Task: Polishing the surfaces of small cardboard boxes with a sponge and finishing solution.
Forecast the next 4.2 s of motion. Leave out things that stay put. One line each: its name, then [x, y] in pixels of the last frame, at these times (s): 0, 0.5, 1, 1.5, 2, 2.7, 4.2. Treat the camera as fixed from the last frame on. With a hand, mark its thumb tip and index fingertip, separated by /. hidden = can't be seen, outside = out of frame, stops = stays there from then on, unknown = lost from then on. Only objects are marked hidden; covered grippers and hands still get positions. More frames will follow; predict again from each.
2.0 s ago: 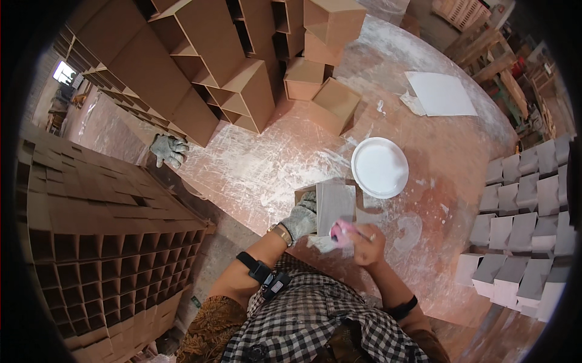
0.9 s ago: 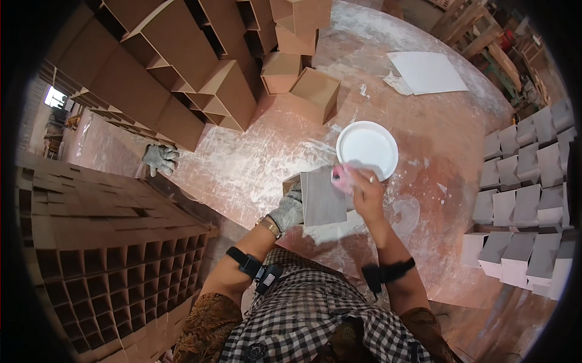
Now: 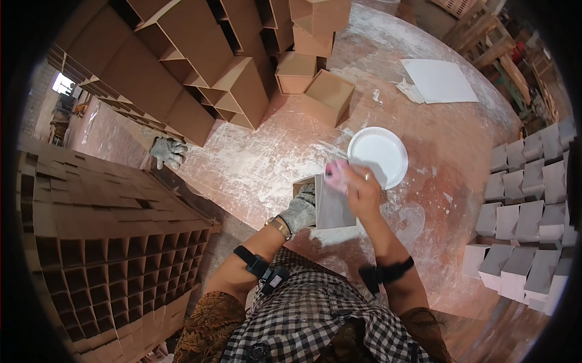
pink polishing sponge: [337, 175] [328, 165] [319, 163] [322, 166] [330, 184] [346, 171] [318, 247]
right hand: [352, 189]/[341, 177] [342, 180]/[331, 166] [337, 174]/[325, 160] [337, 177]/[325, 165] [346, 189]/[334, 179] [361, 178]/[352, 163] [338, 250]/[325, 244]

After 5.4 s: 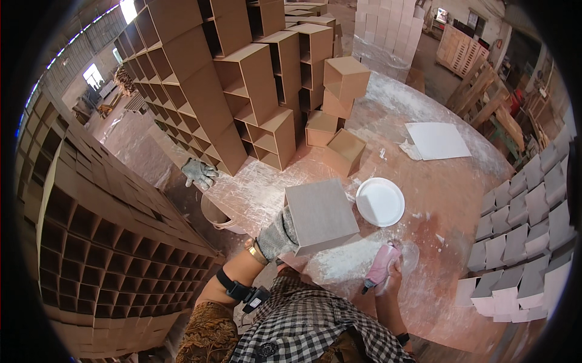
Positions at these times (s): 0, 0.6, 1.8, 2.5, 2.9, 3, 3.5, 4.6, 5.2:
small white-coated cardboard box: [320, 216] [326, 234] [334, 231] [337, 228] [340, 228] [336, 227] [338, 232] [341, 225] [343, 230]
pink polishing sponge: [382, 264] [377, 269] [357, 233] [340, 247] [339, 243] [338, 235] [348, 213] [343, 228] [337, 245]
left hand: [314, 232]/[320, 211] [315, 235]/[320, 227] [336, 223]/[340, 226] [334, 221]/[341, 223] [340, 232]/[342, 229] [340, 233]/[341, 228] [343, 234]/[342, 229] [351, 236]/[353, 232] [346, 233]/[346, 228]
right hand: [390, 260]/[391, 248] [383, 264]/[384, 253] [360, 244]/[360, 228] [346, 258]/[344, 241] [343, 254]/[342, 237] [344, 244]/[343, 227] [353, 228]/[352, 210] [348, 241]/[344, 228] [342, 259]/[337, 242]

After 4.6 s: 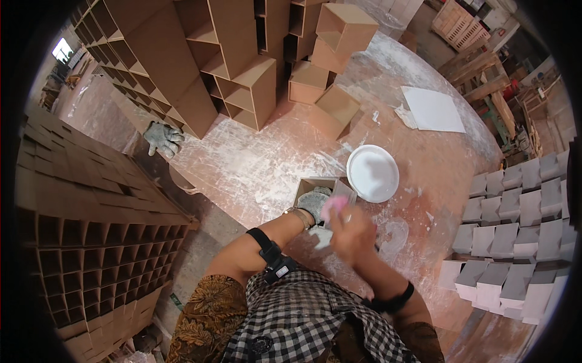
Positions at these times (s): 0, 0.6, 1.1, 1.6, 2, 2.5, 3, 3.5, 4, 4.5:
small white-coated cardboard box: [327, 196] [329, 201] [327, 201] [325, 203] stops
pink polishing sponge: [334, 208] [327, 229] [336, 229] [342, 234] [354, 195] [355, 189] [335, 236] [333, 232] [327, 232] [321, 229]
left hand: [338, 211]/[339, 204] [333, 205]/[332, 199] [329, 205]/[328, 197] [324, 205]/[325, 198] [325, 203]/[326, 197] [320, 203]/[322, 194] [317, 207]/[319, 195] [320, 209]/[319, 201] stops
right hand: [339, 224]/[335, 209] [333, 245]/[328, 227] [346, 240]/[337, 224] [352, 244]/[344, 230] [360, 210]/[355, 194] [361, 199]/[366, 179] [347, 238]/[343, 224] [344, 230]/[340, 219] [339, 233]/[335, 218] [335, 229]/[332, 214]

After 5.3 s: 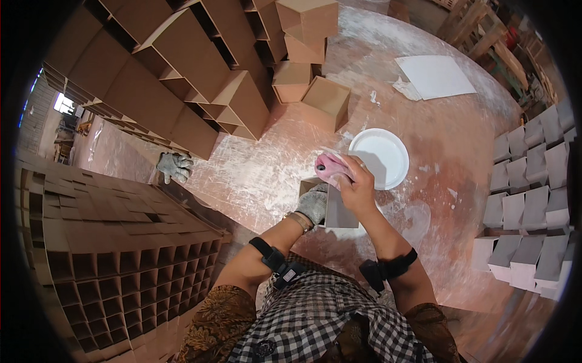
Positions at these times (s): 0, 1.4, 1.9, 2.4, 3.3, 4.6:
small white-coated cardboard box: [332, 204] [334, 201] [338, 197] [352, 204] [355, 204] [329, 197]
pink polishing sponge: [332, 168] [354, 184] [364, 204] [375, 210] [374, 182] [394, 250]
left hand: [336, 202]/[336, 194] [336, 201]/[336, 191] [343, 202]/[339, 195] [356, 211]/[351, 207] [354, 210]/[351, 202] [326, 206]/[326, 194]
right hand: [338, 183]/[333, 166] [356, 195]/[358, 173] [368, 214]/[369, 192] [385, 219]/[379, 200] [387, 195]/[378, 174] [395, 252]/[398, 234]

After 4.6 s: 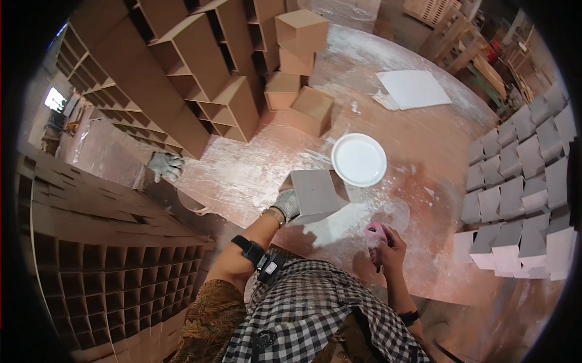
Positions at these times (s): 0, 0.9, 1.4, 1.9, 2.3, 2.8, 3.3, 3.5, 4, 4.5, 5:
small white-coated cardboard box: [313, 194] [307, 176] [305, 188] [298, 188] [281, 173] [268, 176] [281, 168] [278, 169] [280, 195] [306, 205] [308, 208]
pink polishing sponge: [376, 240] [308, 185] [384, 196] [334, 191] [375, 218] [368, 230] [375, 241] [371, 243] [365, 269] [367, 283] [377, 266]
left hand: [310, 202]/[309, 192] [328, 200]/[332, 185] [309, 194]/[312, 179] [305, 195]/[307, 180] [288, 179]/[288, 164] [272, 189]/[270, 174] [266, 172]/[266, 156] [260, 174]/[261, 156] [284, 205]/[287, 181] [316, 216]/[317, 208] [306, 237]/[305, 232]
right hand: [377, 242]/[380, 225] [312, 197]/[316, 172] [393, 193]/[391, 169] [336, 204]/[339, 181] [388, 224]/[377, 196] [377, 225]/[374, 212] [382, 239]/[382, 226] [378, 242]/[379, 229] [374, 267]/[377, 255] [376, 278]/[378, 268] [384, 264]/[385, 252]

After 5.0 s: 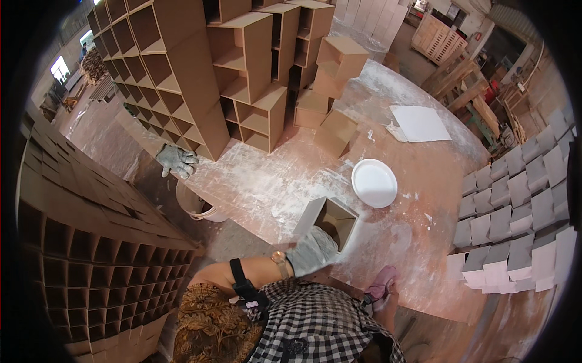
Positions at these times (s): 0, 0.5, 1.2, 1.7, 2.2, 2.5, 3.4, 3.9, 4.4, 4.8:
small white-coated cardboard box: [326, 225] [357, 225] hidden hidden hidden hidden hidden hidden hidden hidden
pink polishing sponge: [381, 283] [390, 286] [419, 320] hidden hidden hidden hidden [360, 236] [354, 242] [362, 234]
left hand: [324, 252]/[323, 247] [366, 262]/[370, 252] unknown
right hand: [388, 281]/[388, 271] [396, 285]/[394, 275] [427, 320]/[422, 313] [449, 304]/[442, 299] [450, 297]/[443, 293] [449, 293]/[442, 289] [398, 265]/[391, 264] [368, 234]/[360, 235] [360, 238]/[352, 227] [366, 230]/[369, 217]

